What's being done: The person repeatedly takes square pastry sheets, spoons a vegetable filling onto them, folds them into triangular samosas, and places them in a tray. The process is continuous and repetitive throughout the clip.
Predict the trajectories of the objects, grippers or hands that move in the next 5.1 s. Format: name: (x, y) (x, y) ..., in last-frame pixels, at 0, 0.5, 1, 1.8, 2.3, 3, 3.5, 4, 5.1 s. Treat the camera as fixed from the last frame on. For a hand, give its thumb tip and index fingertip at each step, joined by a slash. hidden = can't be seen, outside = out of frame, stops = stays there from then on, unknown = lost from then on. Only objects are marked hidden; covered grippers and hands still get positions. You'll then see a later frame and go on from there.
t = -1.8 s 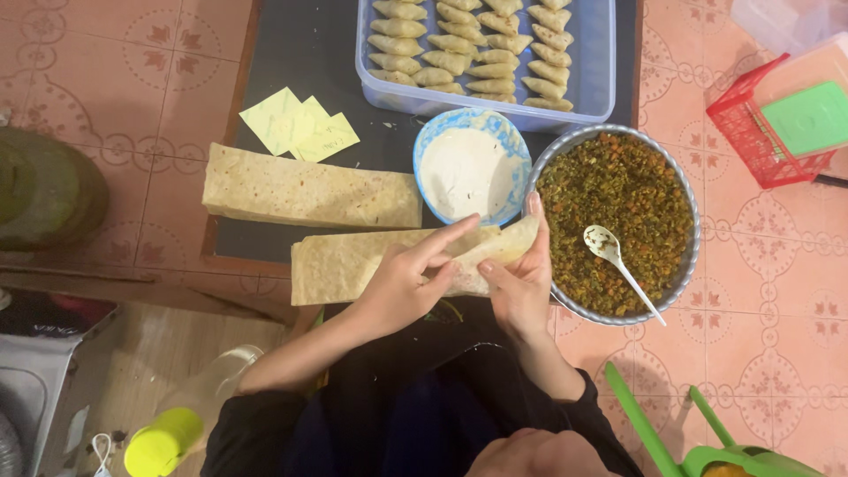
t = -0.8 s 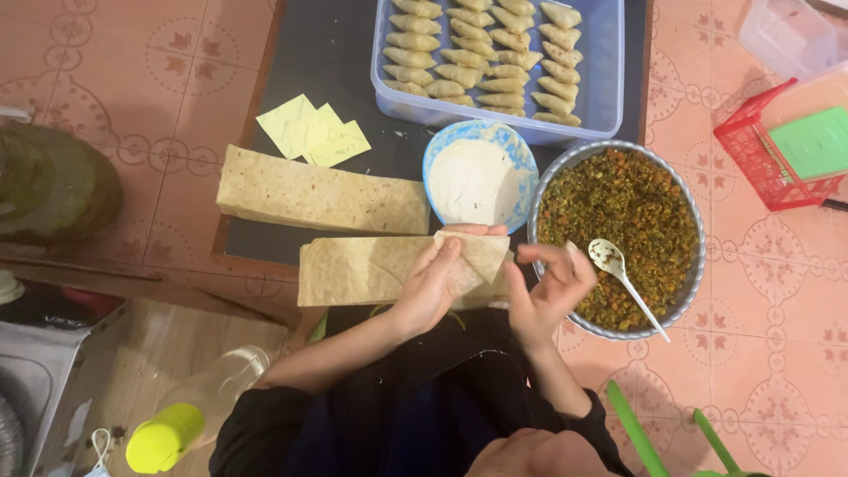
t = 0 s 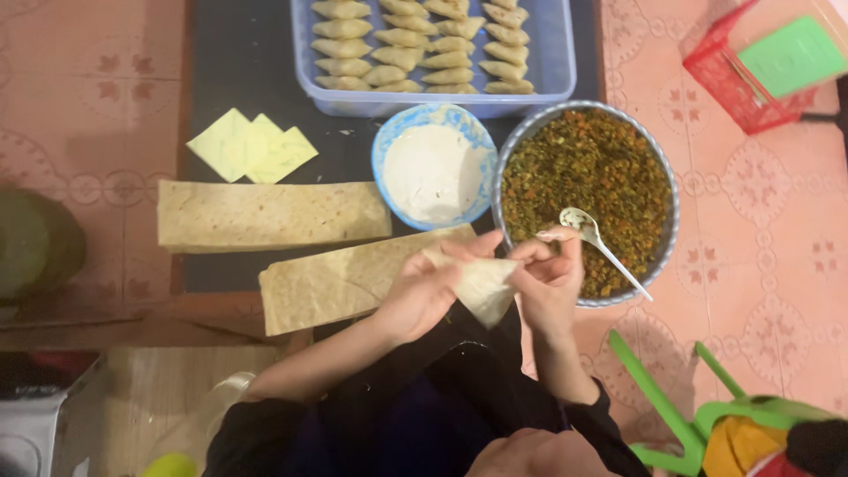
white plastic spoon: (598, 244) (598, 244) (559, 214) (560, 242) (591, 250) (576, 238) (580, 250) stops
pastry sheet folded into a samosa: (482, 285) (519, 298) (474, 236) (480, 232) (541, 245) (525, 240) (529, 254) (507, 243) (419, 277)
left hand: (462, 267)/(473, 258) (489, 315)/(514, 280) (453, 252)/(458, 206) (453, 241)/(459, 211) (524, 248)/(530, 224) (499, 250)/(503, 215) (515, 275)/(520, 242) (489, 255)/(486, 218) (424, 232)/(451, 251)
right hand: (508, 268)/(543, 233) (599, 260)/(620, 232) (584, 216)/(580, 210) (571, 239)/(590, 224) (625, 262)/(633, 268) (606, 259)/(622, 229) (547, 327)/(550, 265) (526, 266)/(585, 223) (435, 277)/(408, 265)

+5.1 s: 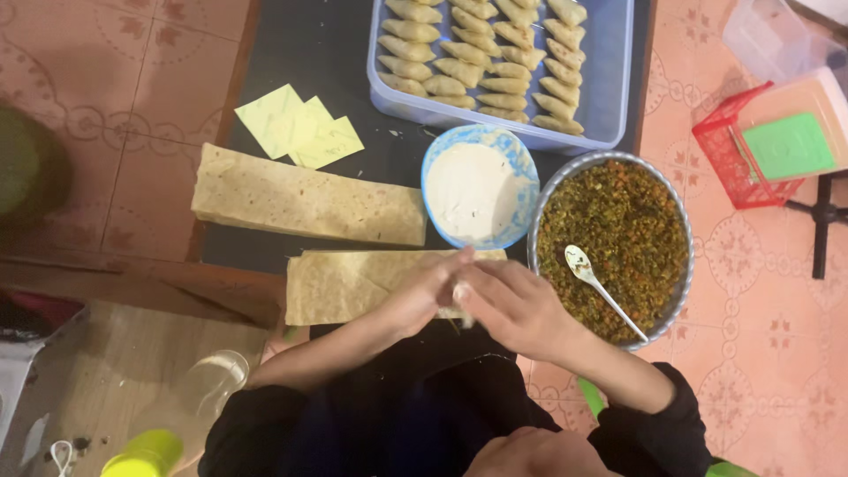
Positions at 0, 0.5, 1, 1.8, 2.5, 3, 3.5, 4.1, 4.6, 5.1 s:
pastry sheet folded into a samosa: (458, 294) (424, 234) (476, 265) (493, 305) (476, 269) (490, 287) (493, 273) (541, 120) outside outside
left hand: (466, 249)/(486, 272) (401, 232)/(425, 227) (461, 277)/(480, 270) (486, 295)/(503, 296) (488, 287)/(488, 237) (501, 297)/(512, 266) (499, 267)/(509, 231) (434, 241)/(433, 200) (426, 241)/(434, 215) (398, 274)/(392, 243)
right hand: (478, 298)/(465, 286) (508, 196)/(483, 191) (531, 265)/(549, 235) (524, 315)/(597, 317) (525, 294)/(565, 254) (538, 283)/(560, 252) (518, 292)/(559, 289) (574, 101)/(596, 55) outside (480, 299)/(497, 278)

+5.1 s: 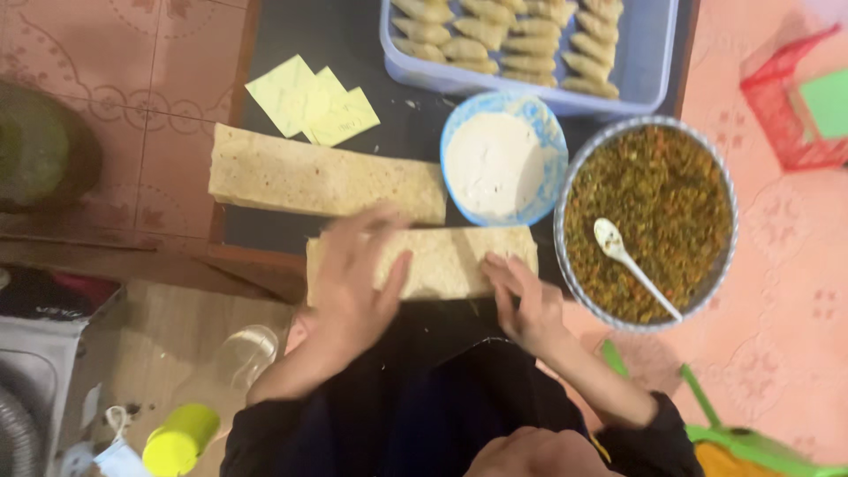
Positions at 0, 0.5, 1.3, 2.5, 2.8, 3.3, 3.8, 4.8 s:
pastry sheet folded into a samosa: (437, 262) (434, 283) (414, 293) (498, 281) (506, 277) (527, 319) (538, 288) (534, 295)
left hand: (406, 252)/(399, 220) (399, 277)/(382, 277) (403, 309)/(402, 258) (478, 220)/(498, 202) (492, 293)/(506, 234) (489, 303)/(511, 280) (490, 295)/(503, 265) (498, 261)/(531, 255)
right hand: (494, 276)/(511, 254) (464, 304)/(491, 241) (432, 283)/(451, 241) (502, 359)/(506, 320) (541, 249)/(579, 191) (584, 271)/(625, 249) (507, 293)/(543, 214) (564, 303)/(611, 267)

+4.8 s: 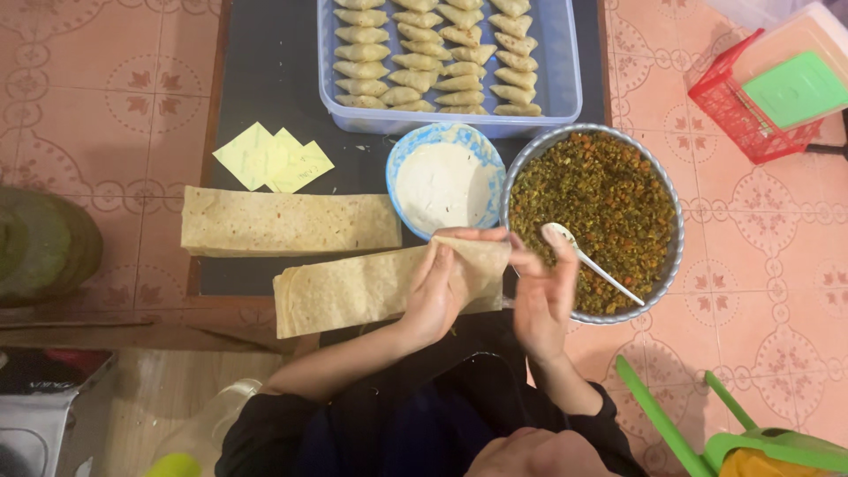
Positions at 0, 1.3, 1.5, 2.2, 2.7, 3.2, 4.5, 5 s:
white plastic spoon: (586, 261) (577, 253) (612, 197) (573, 248) (596, 251) (610, 263) (591, 264) (591, 264)
pastry sheet folded into a samosa: (473, 265) (475, 235) (470, 228) (479, 236) (513, 244) (551, 247) (530, 251) (508, 266)
left hand: (444, 245)/(475, 235) (454, 262)/(454, 211) (450, 252)/(447, 206) (459, 251)/(461, 211) (504, 261)/(512, 230) (536, 265)/(543, 227) (522, 267)/(527, 233) (497, 258)/(516, 229)
right hand: (517, 278)/(552, 235) (610, 261)/(606, 245) (627, 213)/(624, 196) (583, 253)/(593, 244) (622, 264)/(639, 258) (637, 281)/(665, 294) (537, 311)/(616, 260) (527, 319)/(491, 293)

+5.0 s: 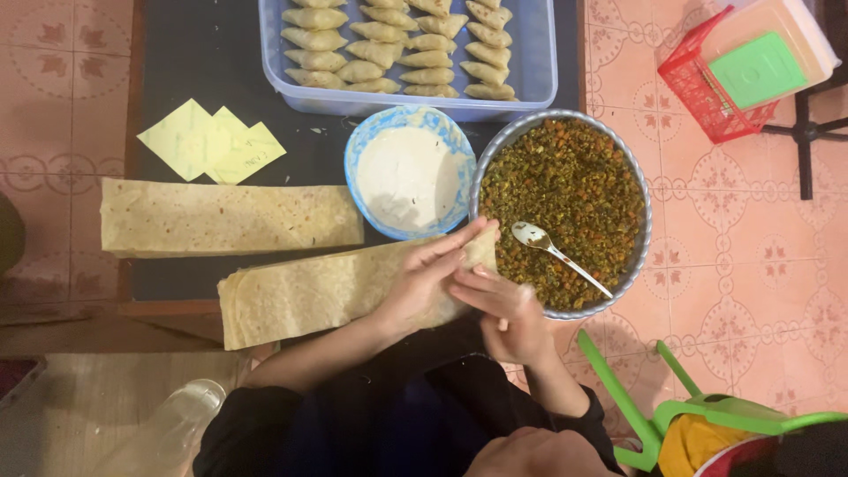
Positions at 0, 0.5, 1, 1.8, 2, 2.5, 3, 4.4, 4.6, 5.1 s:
pastry sheet folded into a samosa: (474, 258) (477, 238) (330, 216) (383, 245) (431, 311) (412, 278) (418, 266) (444, 83) outside outside
left hand: (462, 252)/(483, 220) (438, 276)/(447, 255) (315, 225)/(336, 240) (361, 257)/(393, 220) (406, 310)/(443, 298) (393, 255)/(409, 279) (420, 290)/(423, 240) (338, 248)/(320, 197) (320, 235)/(309, 199) (321, 233)/(314, 204)
right hand: (493, 312)/(456, 287) (479, 261)/(525, 228) (421, 201)/(387, 173) (424, 268)/(454, 220) (437, 274)/(434, 212) (449, 271)/(482, 225) (472, 262)/(458, 256) (479, 45)/(470, 30) outside outside

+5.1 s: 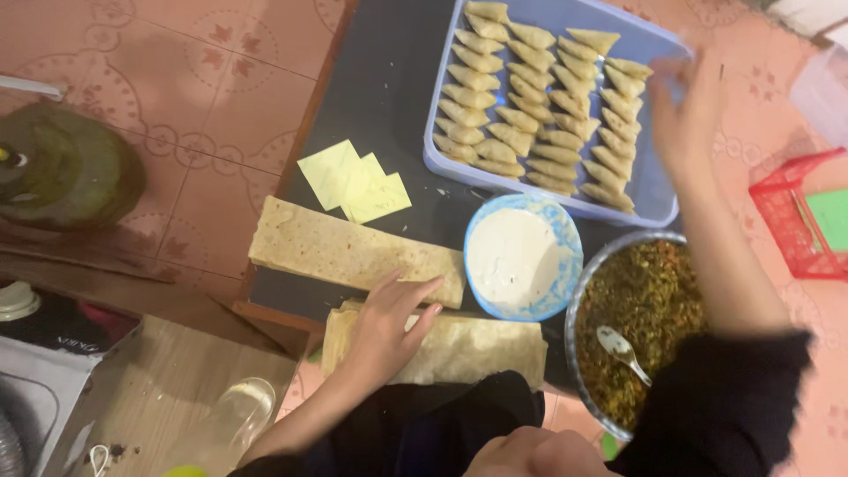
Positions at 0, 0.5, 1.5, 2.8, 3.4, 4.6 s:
thin pastry sheet: hidden (438, 362) (500, 430) (546, 432) (571, 425) (545, 423)
left hand: (435, 310)/(438, 282) (376, 336)/(339, 321) (457, 428)/(467, 384) (505, 413)/(536, 398) (512, 410)/(538, 377) (520, 390)/(554, 380)
right hand: (650, 92)/(661, 77) (527, 368)/(534, 355) (546, 421)/(612, 398) (606, 396)/(673, 371) (539, 410)/(564, 376) outside/(622, 464)

